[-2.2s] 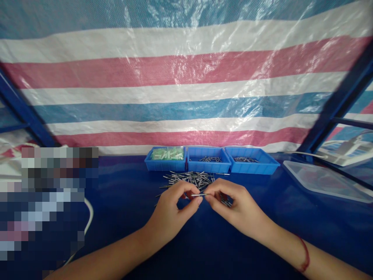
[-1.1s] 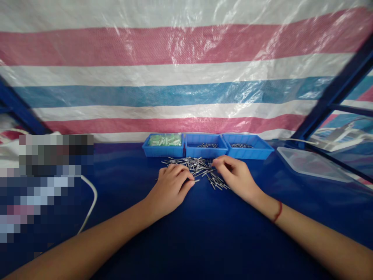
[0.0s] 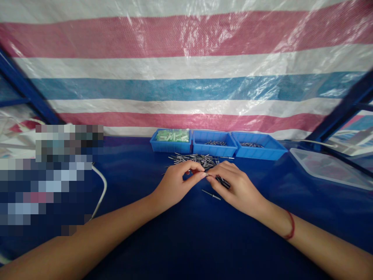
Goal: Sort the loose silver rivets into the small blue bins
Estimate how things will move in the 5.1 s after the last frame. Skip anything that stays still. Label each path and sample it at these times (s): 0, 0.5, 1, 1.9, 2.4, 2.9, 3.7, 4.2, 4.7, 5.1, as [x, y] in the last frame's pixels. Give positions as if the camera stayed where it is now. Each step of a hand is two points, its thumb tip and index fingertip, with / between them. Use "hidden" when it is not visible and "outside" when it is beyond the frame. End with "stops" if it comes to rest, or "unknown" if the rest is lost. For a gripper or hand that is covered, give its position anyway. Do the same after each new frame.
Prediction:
silver rivet: [206, 173] [208, 172] [215, 167] hidden hidden hidden hidden hidden hidden hidden
silver rivet: hidden hidden hidden [211, 184] [209, 176] [208, 177] [210, 171] [258, 140] hidden hidden
left hand: [203, 173]/[204, 173] [202, 173]/[204, 172] [204, 174]/[205, 168] [205, 179]/[204, 182] [207, 177]/[207, 178] [204, 175]/[204, 178] [201, 170]/[203, 173] [208, 182]/[213, 177] [199, 183]/[186, 155] [197, 175]/[191, 155]
right hand: [209, 179]/[207, 181] [213, 174]/[213, 177] [221, 167]/[221, 172] [209, 187]/[211, 188] [209, 180]/[207, 186] [210, 181]/[207, 183] [215, 173]/[215, 177] [258, 139]/[257, 141] [222, 175]/[228, 155] [219, 178]/[227, 158]

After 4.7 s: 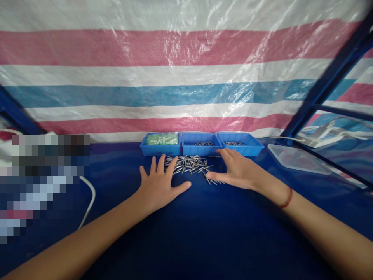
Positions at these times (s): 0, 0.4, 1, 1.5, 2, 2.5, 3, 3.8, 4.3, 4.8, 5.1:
left hand: [188, 183]/[176, 157] [187, 175]/[181, 157] [188, 165]/[191, 156] [176, 189]/[169, 175] [186, 173]/[187, 172] [189, 173]/[193, 169] [190, 171]/[191, 172] [189, 171]/[192, 171] [190, 171]/[192, 170] [186, 186]/[191, 184] [183, 182]/[186, 183]
right hand: [208, 173]/[214, 154] [206, 176]/[214, 157] [190, 184]/[192, 164] [208, 187]/[211, 181] [202, 173]/[196, 172] [205, 166]/[201, 162] [198, 172]/[198, 170] [195, 174]/[194, 175] [200, 173]/[201, 174] [241, 136]/[243, 133] [231, 142]/[230, 137]

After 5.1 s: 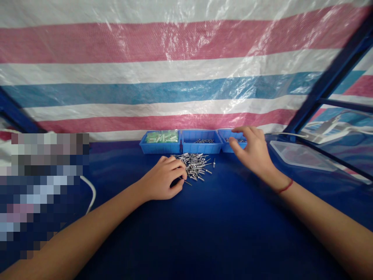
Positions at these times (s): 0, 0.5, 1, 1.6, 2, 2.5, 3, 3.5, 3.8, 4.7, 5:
silver rivet: hidden [195, 172] [195, 171] [191, 169] [209, 143] hidden hidden hidden hidden hidden hidden
left hand: [183, 180]/[186, 180] [194, 172]/[195, 174] [194, 173]/[195, 174] [192, 171]/[190, 170] [189, 167]/[189, 162] [189, 173]/[190, 169] [190, 174]/[191, 173] [193, 175]/[196, 173] [191, 171]/[193, 169] stops
right hand: [232, 138]/[231, 133] [198, 173]/[195, 172] [198, 173]/[197, 173] [198, 172]/[196, 173] [214, 150]/[213, 153] [232, 136]/[230, 143] [201, 169]/[201, 174] [197, 178]/[198, 183] [197, 178]/[196, 183] [200, 173]/[199, 175] [201, 175]/[201, 176]

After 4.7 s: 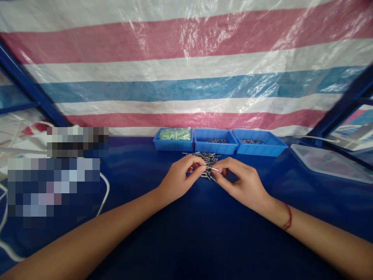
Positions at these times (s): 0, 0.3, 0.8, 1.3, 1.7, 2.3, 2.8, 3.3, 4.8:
silver rivet: hidden hidden hidden hidden hidden hidden [209, 175] [209, 170] [233, 142]
left hand: [204, 168]/[206, 168] [205, 169]/[207, 169] [202, 167]/[208, 165] [202, 175]/[202, 172] [202, 175]/[200, 173] [203, 174]/[202, 176] [206, 175]/[208, 175] [205, 170]/[206, 164] [204, 170]/[208, 164]
right hand: [215, 172]/[214, 174] [217, 174]/[216, 175] [247, 140]/[246, 143] [232, 150]/[229, 151] [217, 168]/[215, 169] [215, 172]/[212, 174] [211, 179]/[209, 177] [212, 173]/[210, 175] [241, 146]/[241, 151]

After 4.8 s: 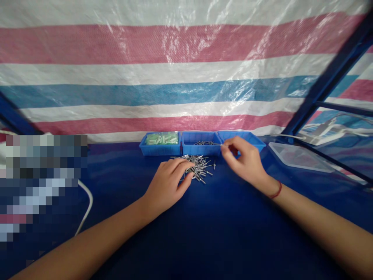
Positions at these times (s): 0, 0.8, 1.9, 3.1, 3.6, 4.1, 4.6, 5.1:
silver rivet: hidden hidden hidden [161, 194] [187, 181] [195, 176] [196, 174] [192, 173]
left hand: [191, 174]/[195, 167] [193, 176]/[194, 178] [190, 171]/[191, 173] [161, 180]/[162, 183] [183, 180]/[182, 185] [195, 177]/[196, 184] [197, 178]/[196, 180] [194, 176]/[193, 176]
right hand: [224, 148]/[225, 152] [198, 179]/[195, 177] [200, 175]/[197, 175] [223, 145]/[224, 155] [205, 169]/[205, 175] [199, 176]/[196, 178] [199, 175]/[199, 176] [200, 173]/[196, 173]

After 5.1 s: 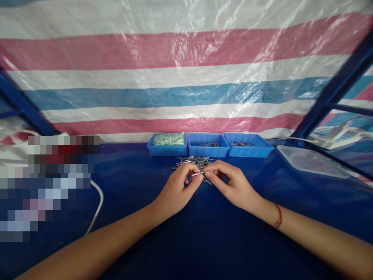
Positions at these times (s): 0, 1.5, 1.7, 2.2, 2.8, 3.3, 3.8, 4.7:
silver rivet: hidden hidden hidden [196, 167] [198, 171] [198, 171] [231, 139] hidden
left hand: [201, 177]/[200, 176] [192, 171]/[194, 172] [189, 168]/[191, 169] [195, 169]/[197, 170] [198, 173]/[199, 172] [199, 174]/[199, 173] [197, 175]/[201, 167] [192, 172]/[194, 172]
right hand: [207, 174]/[203, 174] [228, 147]/[224, 158] [223, 150]/[220, 160] [208, 170]/[208, 169] [208, 171]/[207, 171] [207, 172]/[204, 175] [229, 146]/[226, 149] [232, 147]/[226, 154]

